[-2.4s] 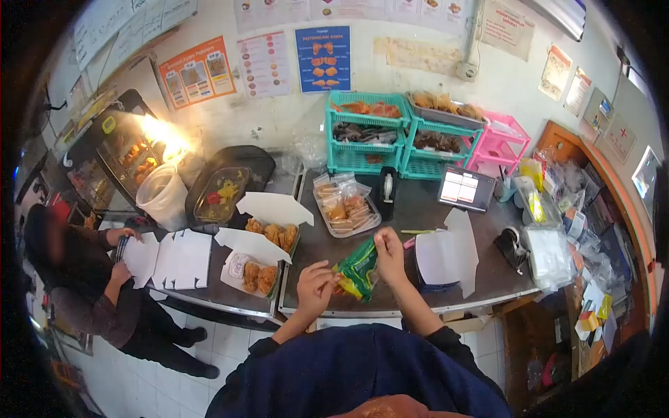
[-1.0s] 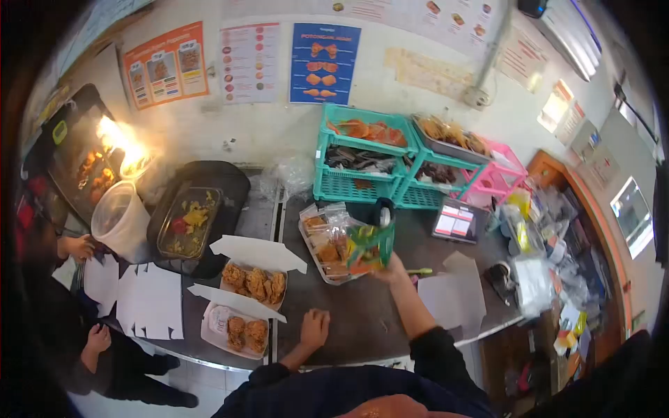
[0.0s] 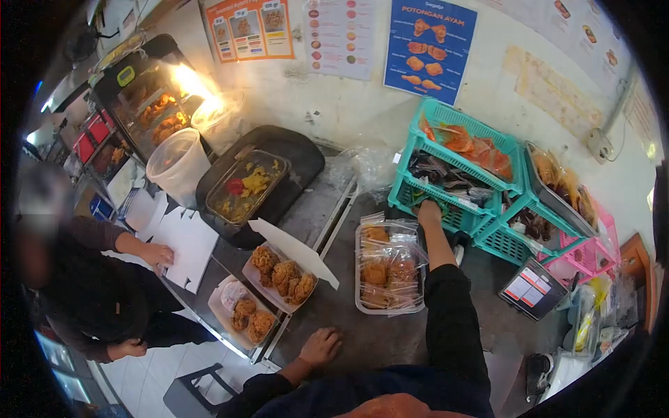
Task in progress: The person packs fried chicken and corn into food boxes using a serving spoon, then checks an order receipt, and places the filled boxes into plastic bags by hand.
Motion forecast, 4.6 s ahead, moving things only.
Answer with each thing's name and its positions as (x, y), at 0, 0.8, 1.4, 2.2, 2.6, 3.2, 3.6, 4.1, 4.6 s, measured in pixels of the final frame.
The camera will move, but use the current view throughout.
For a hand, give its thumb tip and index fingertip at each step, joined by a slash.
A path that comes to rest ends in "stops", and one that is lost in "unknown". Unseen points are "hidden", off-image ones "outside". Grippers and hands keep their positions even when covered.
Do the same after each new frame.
bunch of sauce sachets: hidden hidden hidden hidden hidden (427, 211) (421, 223) (344, 318) (345, 315)
orange and green sauce sachet: hidden hidden hidden hidden hidden hidden hidden (333, 310) (265, 258)
orange and green sauce sachet: hidden hidden hidden hidden hidden hidden hidden (332, 339) (298, 338)
left hand: (339, 345)/(340, 337) (338, 345)/(339, 337) (336, 348)/(337, 338) (337, 345)/(338, 337) (336, 346)/(338, 336) (337, 346)/(337, 337) (339, 349)/(337, 334) (325, 322)/(331, 317) (254, 265)/(254, 257)
right hand: (421, 211)/(424, 211) (437, 206)/(441, 202) (431, 214)/(439, 216) (420, 203)/(424, 204) (416, 203)/(419, 206) (434, 205)/(435, 203) (431, 223)/(426, 221) (357, 311)/(355, 305) (353, 307)/(350, 304)

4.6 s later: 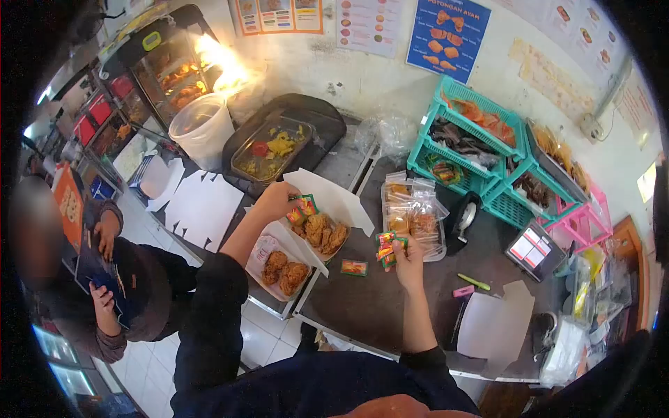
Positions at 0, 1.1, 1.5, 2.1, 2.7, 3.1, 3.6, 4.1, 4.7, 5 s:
bunch of sauce sachets: (388, 249) (351, 276) (381, 252) (353, 251) (445, 190) (443, 168) hidden hidden hidden hidden
orange and green sauce sachet: (303, 206) (290, 224) stops
left hand: (300, 207)/(299, 200) (225, 215)/(234, 207) (199, 241)/(207, 236) (206, 254)/(212, 251) (206, 260)/(210, 258) (193, 269)/(200, 266) (245, 257)/(245, 253) (212, 270)/(221, 266) (189, 284)/(194, 279) (198, 275)/(202, 273)
right hand: (396, 240)/(392, 239) (349, 278)/(355, 272) (374, 259)/(379, 257) (351, 258)/(355, 254) (453, 189)/(451, 191) (454, 172)/(452, 167) (307, 259)/(313, 239) (407, 340)/(415, 331) (466, 375)/(469, 368) (359, 308)/(361, 302)

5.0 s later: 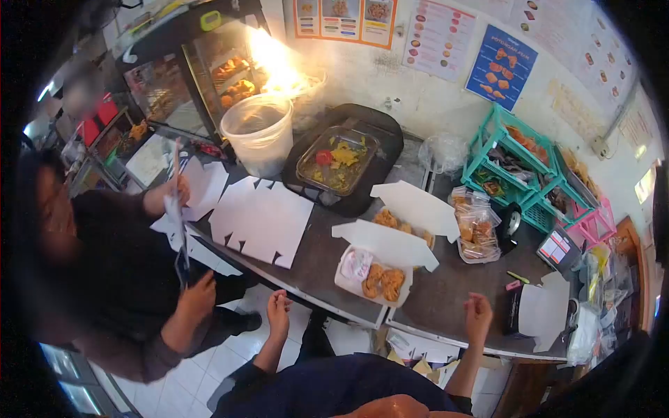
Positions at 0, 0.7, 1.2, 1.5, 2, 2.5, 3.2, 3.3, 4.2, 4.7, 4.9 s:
printed order receipt: hidden hidden hidden hidden (403, 359) (403, 359) (347, 411) (354, 417) (309, 284) (337, 229) (350, 213)
left hand: (282, 295)/(285, 291) (280, 232)/(287, 238) (271, 245)/(279, 238) (265, 305)/(269, 299) (237, 350)/(238, 345) (260, 405)/(261, 401) outside/(341, 414) outside (252, 271)/(253, 261) (277, 183)/(281, 179) (292, 160)/(297, 157)
right hand: (473, 301)/(473, 296) (412, 236)/(414, 235) (442, 276)/(446, 266) (461, 324)/(458, 315) (437, 362)/(436, 358) (407, 365)/(408, 364) outside/(364, 413) outside (334, 334)/(337, 326) (393, 274)/(398, 276) (389, 245)/(392, 241)

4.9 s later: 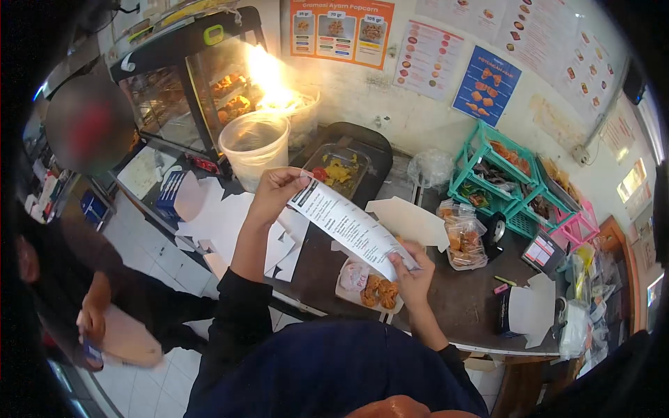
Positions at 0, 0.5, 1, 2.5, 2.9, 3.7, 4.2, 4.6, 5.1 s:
printed order receipt: (351, 228) (329, 183) (240, 191) (249, 190) (267, 199) (291, 208) (289, 215) (287, 213) (282, 205)
dark translucent food cover: (345, 165) (345, 165) (333, 173) (368, 103) stops
red serving spoon: (319, 173) (319, 173) (319, 173) (319, 173) (311, 170) (328, 175) (312, 184) (303, 185) (315, 177)
portion of yellow food: hidden hidden hidden hidden hidden hidden hidden (299, 188) (313, 176)
left hand: (306, 180)/(309, 177) (316, 157)/(349, 145) (230, 176)/(255, 166) (245, 179)/(262, 174) (270, 191)/(279, 188) (290, 198)/(293, 199) (288, 200)/(294, 203) (284, 196)/(293, 200) (268, 172)/(289, 182)
right hand: (393, 255)/(396, 251) (352, 227)/(356, 222) (317, 220)/(317, 220) (325, 168)/(328, 171) (316, 183)/(320, 179) (325, 187)/(327, 184) (318, 192)/(317, 190) (309, 189)/(310, 191) (325, 180)/(322, 185)

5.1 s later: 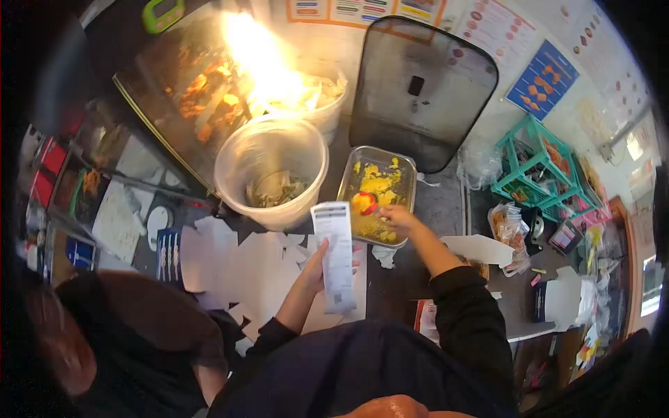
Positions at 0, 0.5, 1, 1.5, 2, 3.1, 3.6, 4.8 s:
printed order receipt: (336, 256) (344, 237) (340, 243) (337, 240) (341, 243) (361, 255) (387, 283) (362, 273)
red serving spoon: (364, 203) (402, 184) (406, 185) (405, 185) (407, 182) (449, 199) (470, 326) (440, 218)
portion of yellow food: (362, 203) (401, 179) (406, 181) (404, 181) (406, 178) (453, 200) (469, 326) (453, 327)
left hand: (323, 237)/(350, 238) (318, 239)/(376, 206) (309, 242)/(371, 206) (310, 240)/(371, 202) (315, 243)/(376, 207) (338, 224)/(391, 221) (376, 256)/(412, 252) (338, 249)/(383, 237)
right hand: (381, 208)/(375, 212) (423, 195)/(416, 195) (426, 201)/(424, 202) (424, 200)/(422, 201) (426, 200)/(425, 201) (477, 237)/(468, 236) (479, 349)/(475, 344) (469, 243)/(463, 238)

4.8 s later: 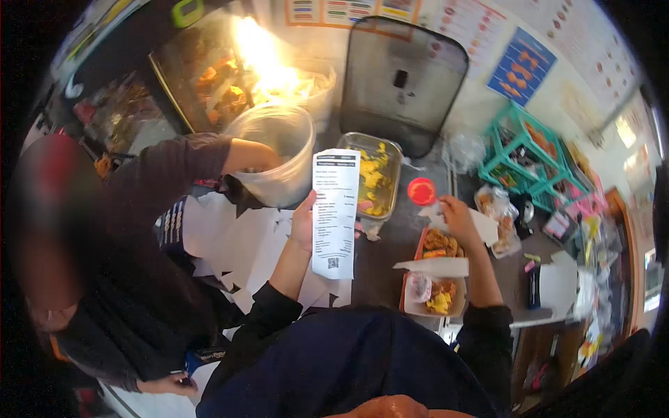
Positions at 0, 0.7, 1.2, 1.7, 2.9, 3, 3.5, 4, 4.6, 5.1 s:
printed order receipt: (334, 214) (396, 232) (453, 321) (456, 331) (481, 293) stops
red serving spoon: (421, 191) (359, 173) stops
left hand: (312, 187)/(352, 182) (388, 210)/(432, 212) (475, 339)/(487, 323) (476, 346)/(490, 322) (480, 327)/(482, 313) (479, 327)/(480, 313) (475, 325)/(479, 310) (474, 327)/(480, 311) stops
right hand: (443, 205)/(439, 201) (445, 278)/(444, 281) (514, 332)/(512, 329) (482, 362)/(492, 348) (487, 295)/(491, 289) (478, 290)/(481, 282) (466, 296)/(463, 291) (451, 309)/(450, 296) (448, 305)/(444, 298) (482, 293)/(477, 302)

